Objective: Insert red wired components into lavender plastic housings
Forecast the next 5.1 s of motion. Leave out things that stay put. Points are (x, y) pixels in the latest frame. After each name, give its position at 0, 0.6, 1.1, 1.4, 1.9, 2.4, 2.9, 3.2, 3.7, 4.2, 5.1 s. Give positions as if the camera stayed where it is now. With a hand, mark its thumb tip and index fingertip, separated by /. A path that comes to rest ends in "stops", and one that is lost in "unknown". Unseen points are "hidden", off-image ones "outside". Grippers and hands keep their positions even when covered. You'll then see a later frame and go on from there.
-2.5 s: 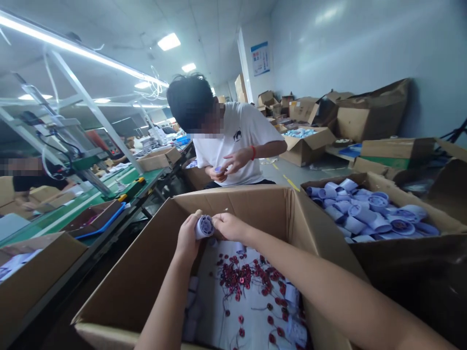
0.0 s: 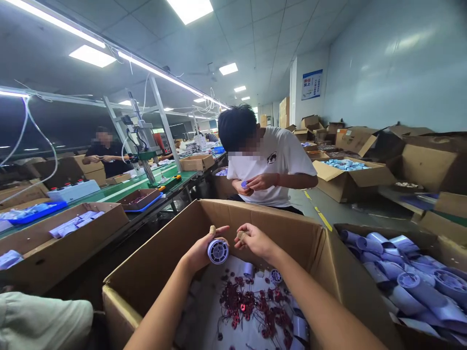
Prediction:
lavender plastic housing: (218, 251) (220, 250) (211, 230) (212, 227) (211, 226) (218, 231) (215, 230) (224, 233) (231, 240) (233, 242) (232, 253)
red wired component: (242, 236) (246, 225) (242, 224) (239, 227) (232, 236) (231, 238) (227, 245) (229, 238) (232, 239) (235, 241) hidden
left hand: (217, 225)/(229, 229) (222, 233)/(226, 243) (221, 235)/(209, 222) (221, 232)/(209, 216) (218, 229)/(211, 217) (223, 233)/(216, 222) (221, 231)/(213, 220) (225, 237)/(223, 222) (231, 238)/(232, 229) (232, 242)/(234, 232) (238, 265)/(239, 248)
right hand: (232, 232)/(237, 232) (238, 222)/(244, 223) (237, 224)/(241, 223) (234, 229)/(236, 226) (226, 239)/(228, 235) (227, 241)/(227, 238) (223, 251)/(219, 245) (228, 240)/(223, 236) (235, 240)/(227, 238) (237, 242)/(234, 240) (231, 256)/(225, 247)

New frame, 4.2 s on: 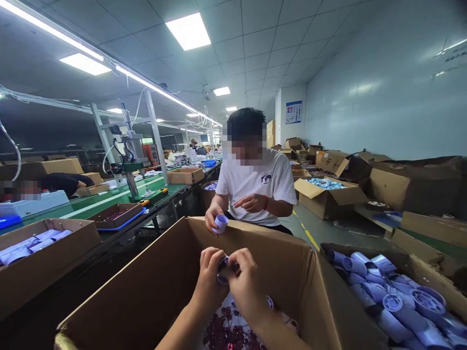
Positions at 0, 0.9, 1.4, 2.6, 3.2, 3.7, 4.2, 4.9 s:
lavender plastic housing: (225, 269) (223, 282) (221, 304) (216, 298) (216, 303) (221, 297) (229, 296) (241, 295)
lavender housing with protruding wire: (220, 224) (220, 224) (220, 224) (220, 224) (221, 227) (227, 234) (203, 255) (192, 262)
left hand: (224, 269)/(227, 258) (230, 297)/(231, 275) (234, 278)/(229, 281) (225, 271)/(227, 277) (216, 237)/(213, 226) (227, 253)/(220, 232) (226, 282)/(212, 251) (230, 295)/(209, 252)
right hand: (229, 269)/(227, 267) (222, 286)/(215, 274) (225, 306)/(215, 290) (218, 292)/(213, 281) (224, 305)/(218, 282) (223, 293)/(217, 282) unknown

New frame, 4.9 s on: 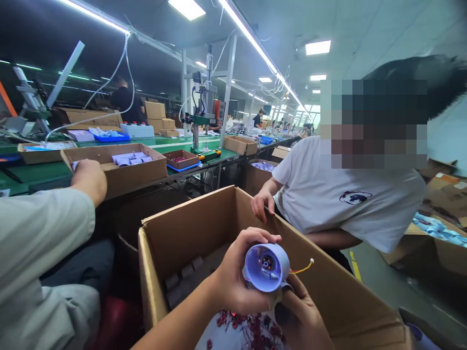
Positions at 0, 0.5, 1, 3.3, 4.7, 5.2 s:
lavender plastic housing: (283, 307) (276, 303) hidden hidden (262, 252) (260, 255)
lavender housing with protruding wire: (266, 267) (260, 254) (213, 210) (11, 199) stops
left hand: (279, 309)/(269, 246) (275, 283)/(263, 237) (209, 206)/(215, 206) (204, 202)/(206, 199) (261, 264)/(265, 255) (261, 266)/(265, 255)
right hand: (278, 286)/(273, 268) (272, 286)/(269, 265) (267, 200)/(248, 202) unknown

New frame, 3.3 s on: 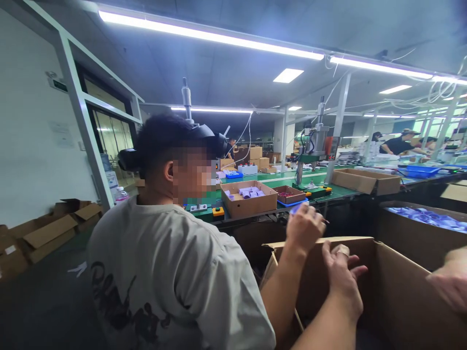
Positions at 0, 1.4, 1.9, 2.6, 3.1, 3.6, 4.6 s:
left hand: (342, 245)/(340, 242) outside outside outside outside outside outside

